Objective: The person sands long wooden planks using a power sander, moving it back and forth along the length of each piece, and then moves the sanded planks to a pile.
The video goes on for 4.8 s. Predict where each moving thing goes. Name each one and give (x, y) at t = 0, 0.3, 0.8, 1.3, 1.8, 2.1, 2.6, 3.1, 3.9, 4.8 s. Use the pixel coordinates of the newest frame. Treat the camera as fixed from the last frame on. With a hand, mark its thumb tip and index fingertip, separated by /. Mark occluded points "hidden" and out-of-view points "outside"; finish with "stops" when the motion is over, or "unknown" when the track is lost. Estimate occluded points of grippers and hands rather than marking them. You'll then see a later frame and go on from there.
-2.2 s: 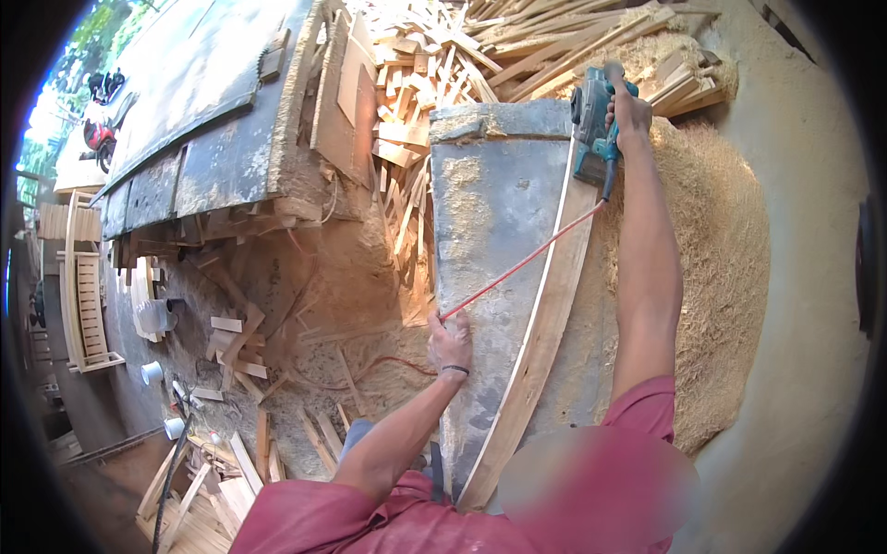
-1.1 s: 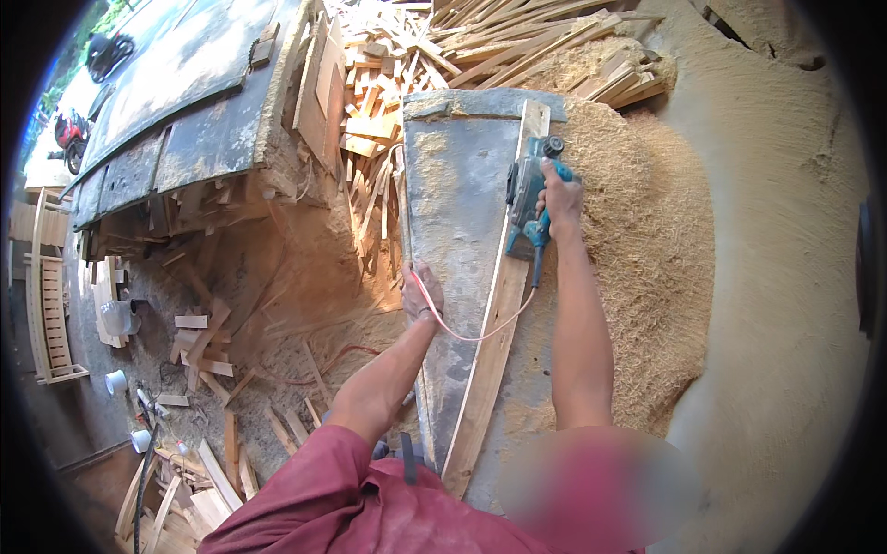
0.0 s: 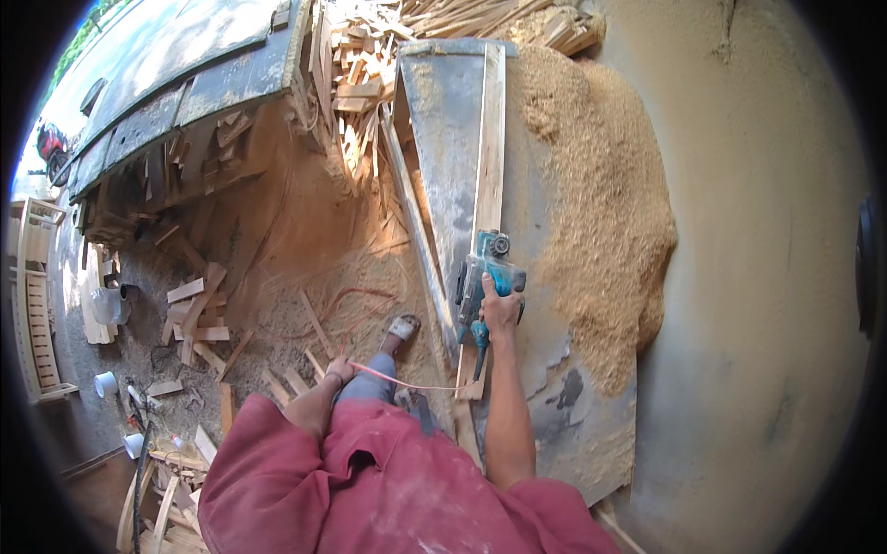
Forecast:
teal electric planer/sander: (486, 287) (485, 363) (469, 416) (470, 404) (473, 376) (476, 349) (478, 303) (480, 239) (485, 155) (488, 105)
red power cord: (409, 385) (411, 417) (398, 435) (401, 438) (403, 435) (404, 427) (408, 402) (416, 357) (438, 291) (459, 249)
left hand: (355, 360)/(350, 362) (364, 362)/(360, 361) (371, 391)/(367, 385) (364, 386)/(361, 381) (364, 375)/(361, 371) (360, 368)/(358, 366) (359, 358)/(357, 358) (357, 359)/(356, 355) (393, 228)/(395, 231) (416, 192)/(414, 203)
right hand: (486, 274)/(487, 293) (485, 362)/(484, 377) (468, 427)/(465, 437) (469, 413)/(467, 426) (471, 384)/(469, 390) (476, 350)/(474, 360) (482, 296)/(478, 309) (484, 217)/(480, 242) (487, 127)/(485, 152) (489, 80)/(489, 102)

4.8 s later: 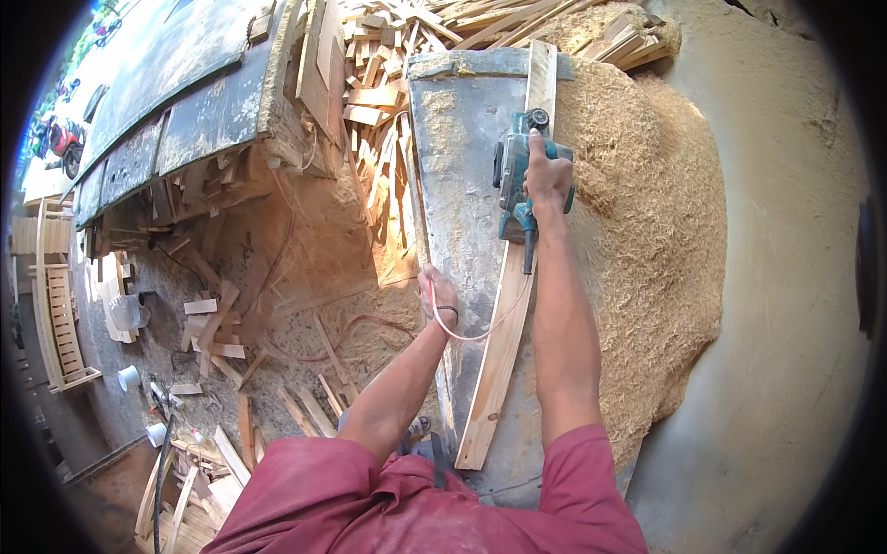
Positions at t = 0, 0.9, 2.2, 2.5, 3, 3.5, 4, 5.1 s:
teal electric planer/sander: (528, 172) (533, 96) (543, 42) (547, 45) (549, 65) (546, 137) (537, 371) (487, 539)
red power cord: (474, 338) (483, 198) (497, 163) (496, 148) (491, 156) (456, 217) (395, 479) outside
left hand: (429, 267)/(429, 271) (445, 272)/(427, 274) (446, 277)/(424, 278) (450, 271)/(426, 274) (449, 268)/(430, 272) (452, 266)/(428, 270) (449, 266)/(437, 263) (489, 425)/(467, 396)
right hand: (533, 133)/(530, 165) (536, 62)/(541, 88) (549, 1)/(552, 22) (554, 5)/(555, 27) (558, 30)/(559, 51) (558, 104)/(562, 127) (574, 359)/(562, 371) (510, 540)/(500, 539)

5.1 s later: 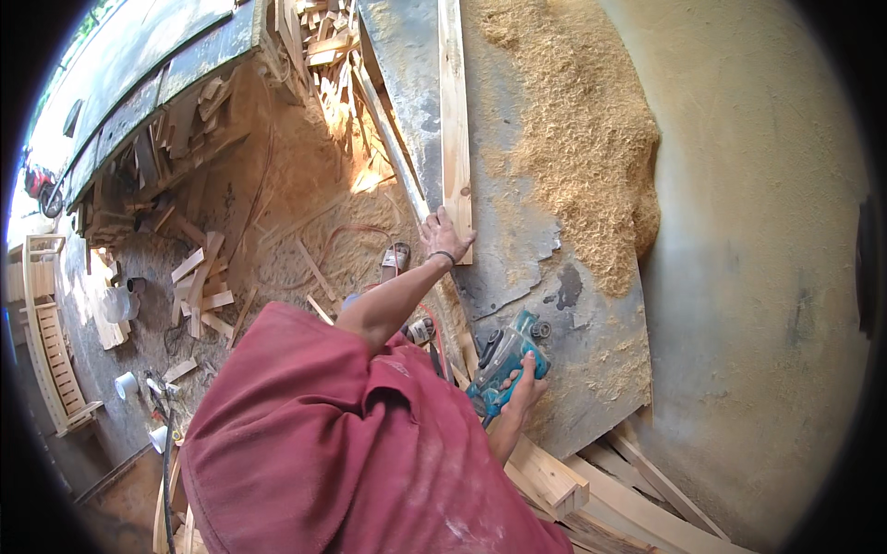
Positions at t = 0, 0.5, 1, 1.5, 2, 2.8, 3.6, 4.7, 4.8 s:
teal electric planer/sander: (506, 364) (510, 366) (506, 361) (499, 358) (497, 343) (505, 335) (498, 369) (523, 347) (521, 356)
long wooden plank: (455, 118) (468, 136) (446, 138) (440, 141) (440, 141) (444, 128) (461, 85) (426, 80) (433, 102)
left hand: (469, 235)/(439, 208) (483, 283)/(487, 274) (462, 243)/(443, 243) (509, 307)/(515, 265) outside/(704, 553) (435, 130)/(463, 114) (451, 86)/(475, 72) (443, 60)/(407, 51) (449, 76)/(414, 68)
right hand: (532, 353)/(521, 364) (537, 354)/(525, 363) (526, 348)/(516, 360) (507, 335)/(502, 353) (512, 331)/(505, 346) (530, 332)/(518, 342) (544, 374)/(524, 379) (563, 343)/(547, 353) (559, 353)/(543, 362)

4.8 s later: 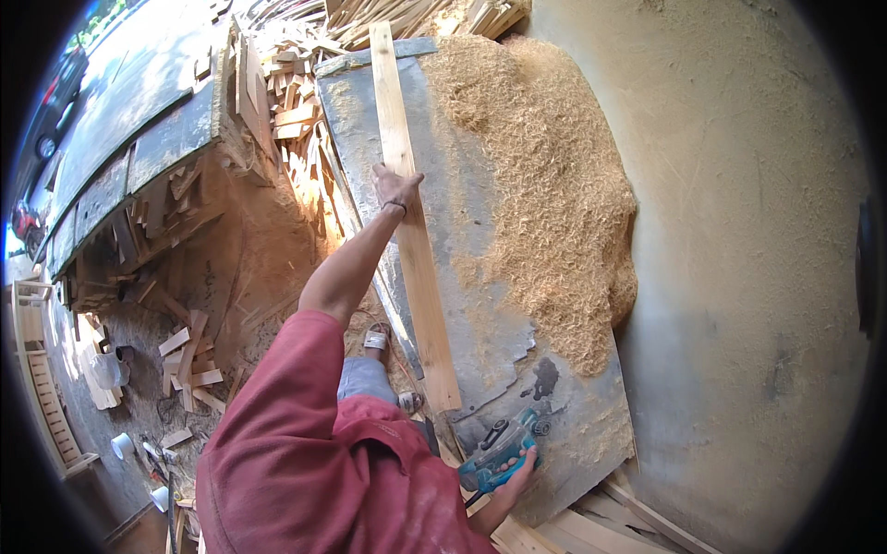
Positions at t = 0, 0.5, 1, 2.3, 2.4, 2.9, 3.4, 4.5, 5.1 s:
teal electric planer/sander: (502, 452) (488, 465) (481, 440) (466, 434) (466, 432) (466, 420) (463, 393) (448, 299) (438, 247)
long wooden plank: (403, 201) (419, 231) (420, 228) (428, 268) (428, 268) (427, 264) (433, 241) stops
red power cord: (422, 395) (422, 395) (422, 395) (422, 395) (422, 395) (422, 395) (422, 395) (459, 424) (459, 394)
left hand: (419, 176)/(381, 166) (434, 222)/(396, 207) (426, 224)/(396, 205) (434, 298)/(422, 267) (434, 298)/(422, 268) (428, 299)/(422, 271) (374, 247)/(363, 241) (375, 254)/(375, 253) (376, 255)/(377, 256)
right hand: (537, 447)/(522, 454) (521, 465)/(506, 470) (501, 444)/(488, 450) (466, 456)/(468, 457) (467, 454)/(468, 455) (467, 442)/(468, 445) (464, 413)/(467, 423) (448, 304)/(448, 315) (435, 233)/(437, 257)

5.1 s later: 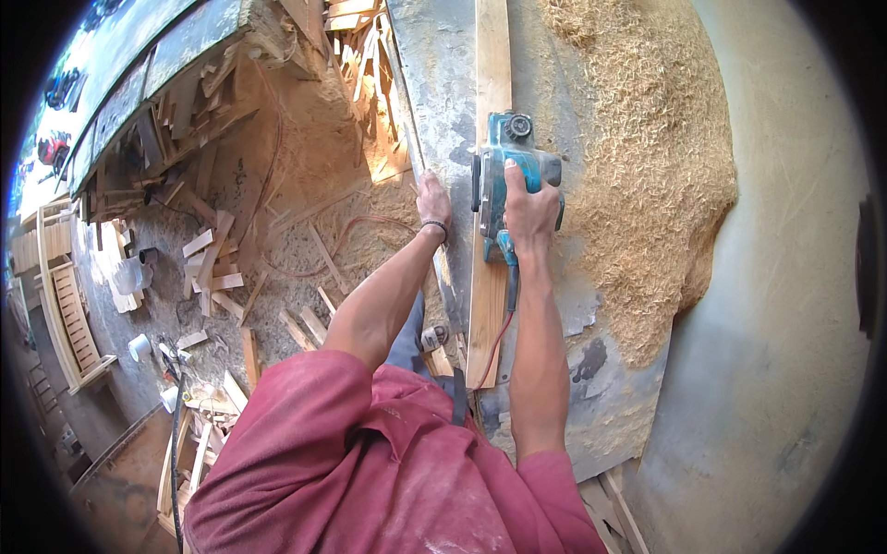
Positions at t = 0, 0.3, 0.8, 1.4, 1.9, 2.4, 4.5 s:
teal electric planer/sander: (513, 181) (512, 152) (505, 102) (506, 58) (501, 15) outside (595, 408)
red power cord: (493, 353) (496, 343) (501, 305) (504, 280) (506, 239) (522, 196) (503, 330)
left hand: (427, 172)/(429, 171) (428, 173)/(430, 173) (429, 172)/(432, 176) (429, 178)/(432, 182) (432, 185)/(436, 192) (431, 190)/(434, 197) (371, 292)/(368, 288)
right hand: (512, 162)/(508, 193) (511, 128)/(507, 153) (503, 58)/(507, 94) (509, 14)/(510, 50) outside/(510, 4) outside (641, 424)/(626, 411)

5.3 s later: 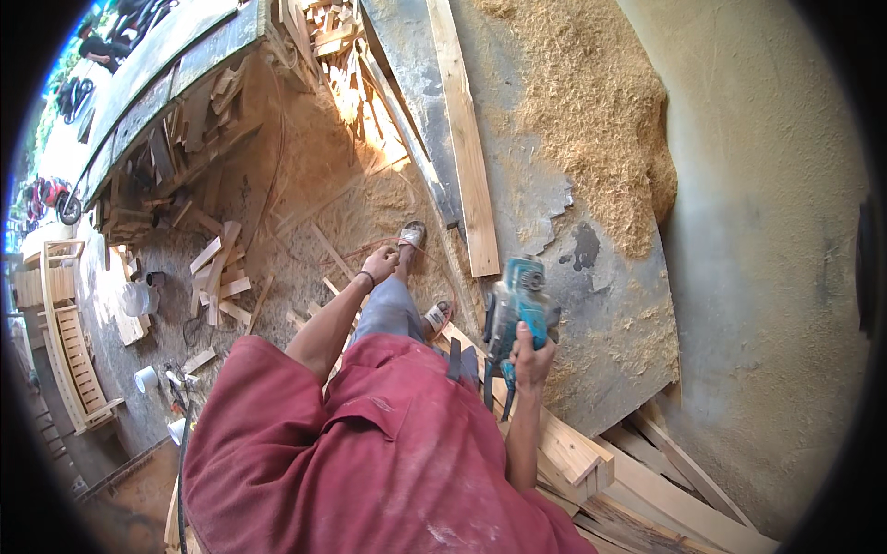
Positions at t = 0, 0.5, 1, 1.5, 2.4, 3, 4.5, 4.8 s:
teal electric planer/sander: (518, 312) (489, 297) (487, 273) (482, 219) (460, 104) (454, 61) outside outside
red power cord: hidden hidden hidden hidden (447, 224) (465, 170) (455, 88) (455, 79)
left hand: (395, 256)/(395, 257) (341, 317)/(344, 321) (357, 315)/(356, 317) (360, 296)/(360, 299) (361, 280)/(363, 282) (402, 163)/(407, 173) (400, 78)/(391, 91) (401, 78)/(393, 86)
right hand: (522, 322)/(520, 341) (481, 312)/(489, 320) (481, 289)/(488, 301) (476, 223)/(483, 235) (453, 84)/(459, 103) (448, 38)/(456, 61) outside outside

